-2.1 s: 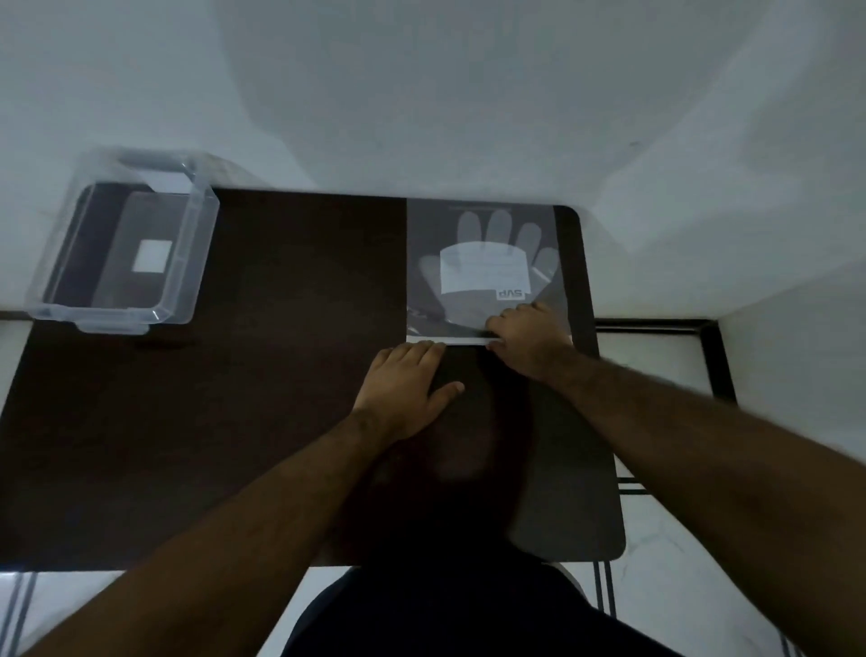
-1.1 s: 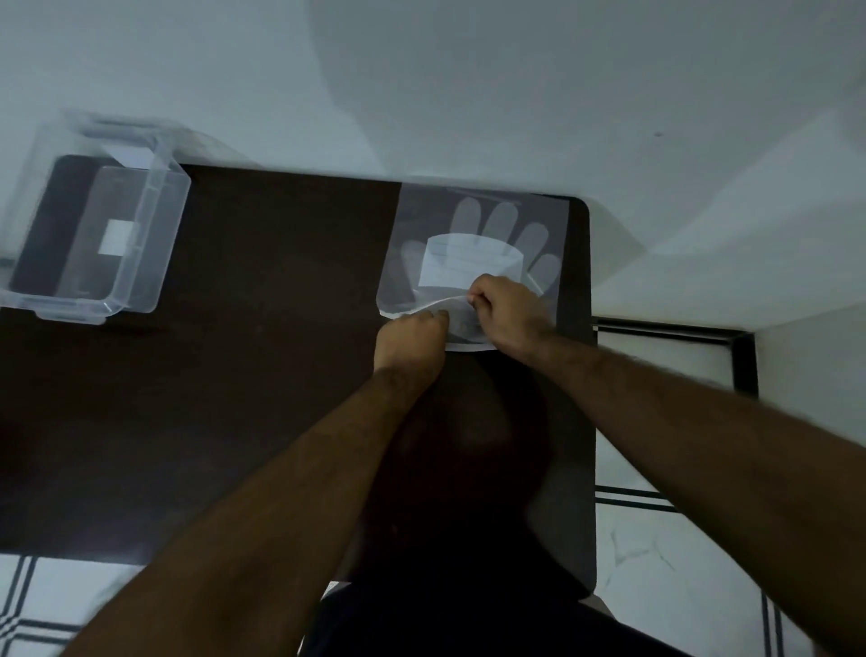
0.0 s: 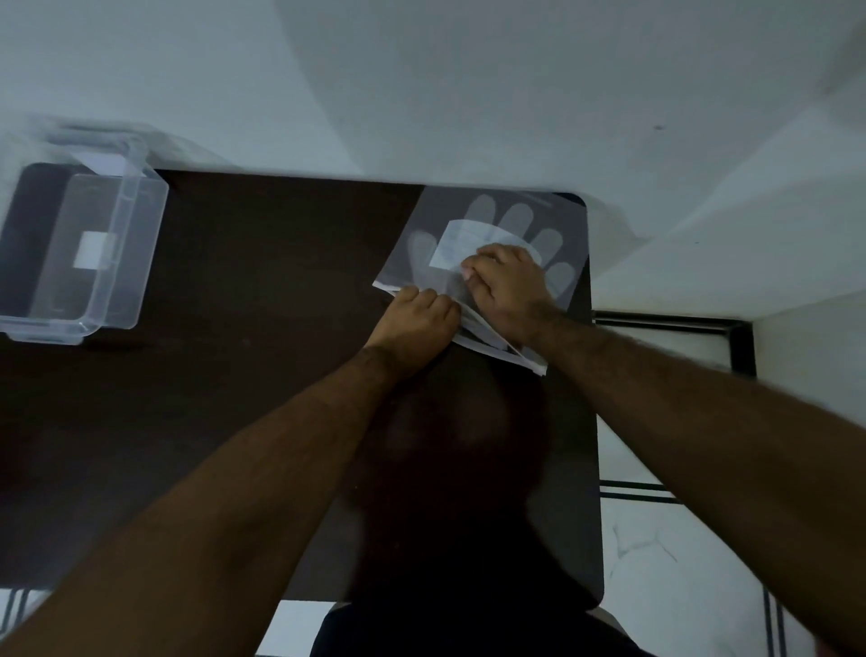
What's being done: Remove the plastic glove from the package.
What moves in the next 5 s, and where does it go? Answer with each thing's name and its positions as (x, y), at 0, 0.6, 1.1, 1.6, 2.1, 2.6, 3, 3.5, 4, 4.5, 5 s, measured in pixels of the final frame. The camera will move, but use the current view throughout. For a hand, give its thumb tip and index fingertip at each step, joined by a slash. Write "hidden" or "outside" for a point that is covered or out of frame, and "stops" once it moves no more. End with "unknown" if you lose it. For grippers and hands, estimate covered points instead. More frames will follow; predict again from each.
clear disposable plastic glove: (487, 267) (455, 327) (435, 391) (409, 451) (411, 451) (411, 458) (416, 456) (416, 457) (421, 454) (426, 454) (435, 451)
clear disposable plastic glove: (487, 267) (455, 327) (436, 395) (409, 464) (406, 470) (399, 488) (401, 488) (398, 497) (405, 487) (397, 482) (406, 491)
left hand: (447, 329)/(444, 313) (429, 389)/(434, 370) (417, 469)/(413, 460) (394, 547)/(393, 526) (386, 565)/(382, 543) (317, 578)/(320, 557) (302, 575)/(308, 553) (336, 549)/(342, 549) (367, 563)/(373, 543) (372, 556)/(374, 544) (385, 546)/(388, 528)
right hand: (470, 271)/(469, 270) (463, 287)/(457, 266) (457, 309)/(454, 288) (437, 448)/(431, 417) (424, 573)/(418, 520) (353, 569)/(373, 546) (346, 553)/(356, 540) (371, 536)/(369, 540) (372, 536)/(374, 537) (395, 527)/(395, 534) (452, 509)/(446, 509)

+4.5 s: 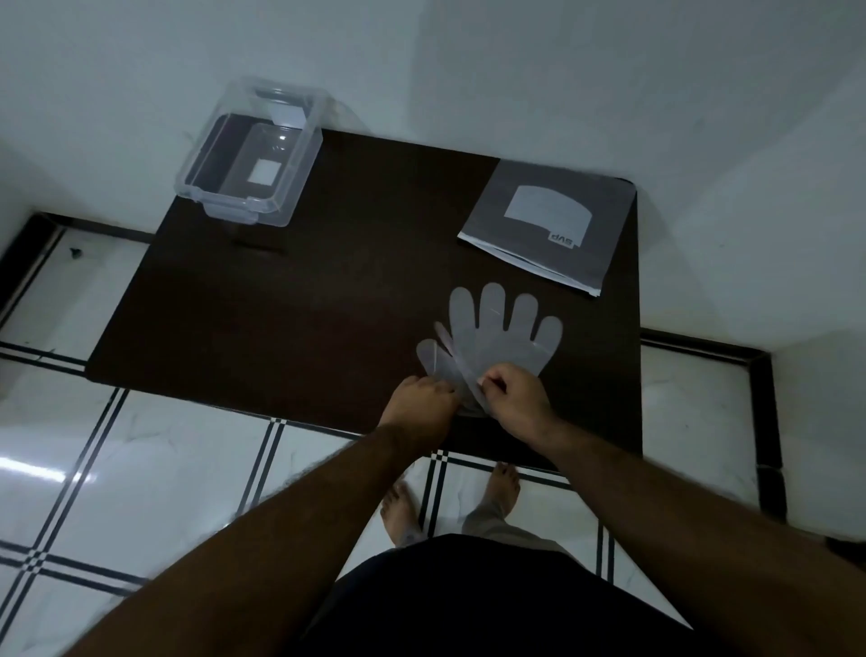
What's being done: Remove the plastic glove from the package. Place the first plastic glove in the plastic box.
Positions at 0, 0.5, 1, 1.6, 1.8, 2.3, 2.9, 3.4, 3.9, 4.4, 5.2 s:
clear disposable plastic glove: (498, 352) (509, 350) (527, 334) (652, 225) (671, 161) (670, 76) (542, 73) (342, 78) outside outside (255, 130)
left hand: (456, 409)/(455, 406) (473, 390)/(473, 384) (484, 396)/(479, 390) (588, 204)/(586, 130) (628, 142)/(661, 90) outside outside/(474, 7) outside outside outside (229, 163)/(233, 160)
right hand: (481, 381)/(481, 385) (532, 363)/(526, 363) (553, 326)/(546, 328) (624, 151)/(622, 155) (665, 51)/(661, 52) outside outside outside outside outside (263, 162)/(259, 156)

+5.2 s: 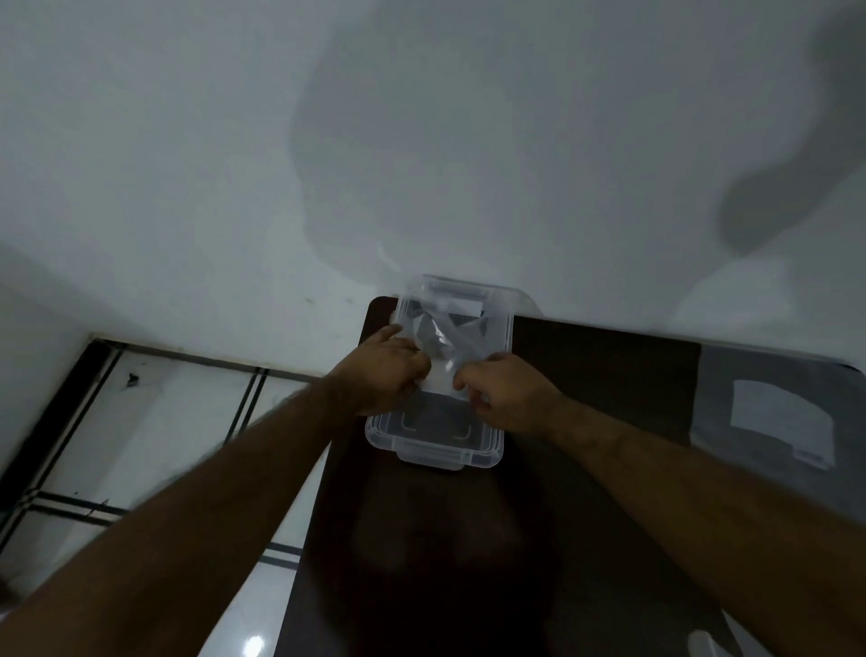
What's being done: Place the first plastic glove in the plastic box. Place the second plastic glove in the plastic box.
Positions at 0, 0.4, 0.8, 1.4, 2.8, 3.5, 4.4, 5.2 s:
clear disposable plastic glove: (449, 350) (446, 375) (441, 380) (441, 383) (445, 380) (445, 379) (441, 387) (441, 387)
clear disposable plastic glove: (731, 643) (731, 643) (731, 643) (731, 643) (731, 643) (731, 643) (766, 641) outside
left hand: (413, 386)/(415, 379) (417, 418)/(418, 401) (418, 407)/(410, 399) (412, 428)/(408, 416) (409, 422)/(416, 406) (393, 427)/(399, 422) outside outside
right hand: (469, 397)/(459, 385) (470, 427)/(459, 418) (443, 417)/(444, 408) (445, 359)/(438, 334) (468, 388)/(464, 373) (466, 437)/(464, 415) outside outside

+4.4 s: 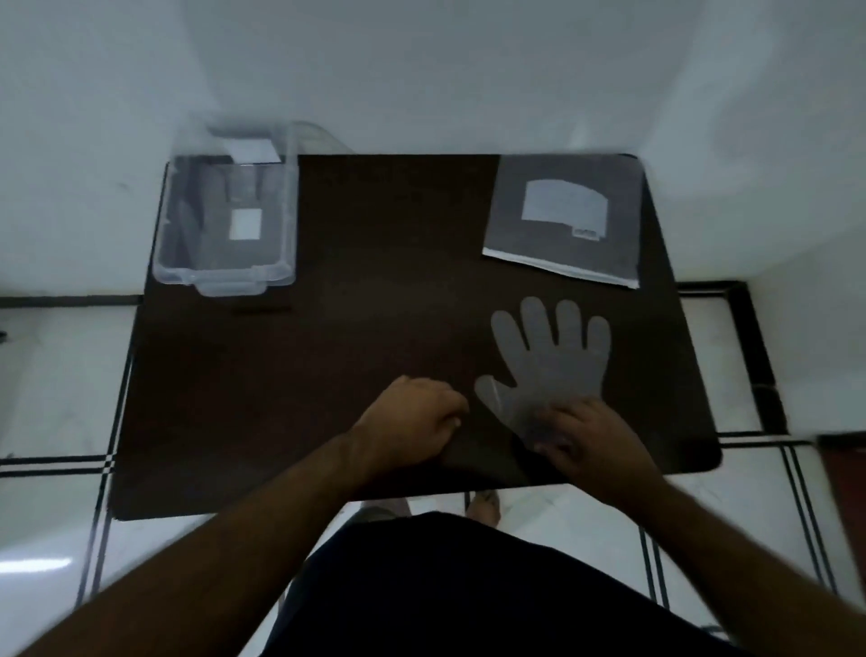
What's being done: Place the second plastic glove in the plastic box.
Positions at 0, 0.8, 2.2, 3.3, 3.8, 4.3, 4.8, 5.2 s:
clear disposable plastic glove: (548, 377) (579, 425) (284, 90) (79, 3) (169, 94) (203, 170) (218, 186) (222, 192)
left hand: (457, 415)/(466, 411) (535, 494)/(537, 480) (188, 60)/(188, 47) (69, 29)/(75, 29) (158, 167)/(166, 161) (192, 219)/(202, 215) (206, 246)/(212, 243) (194, 258)/(218, 254)
right hand: (539, 447)/(535, 413) (581, 487)/(563, 471) outside (188, 39)/(176, 20) (235, 168)/(233, 167) (254, 223)/(261, 231) (270, 251)/(269, 251) (277, 261)/(278, 262)

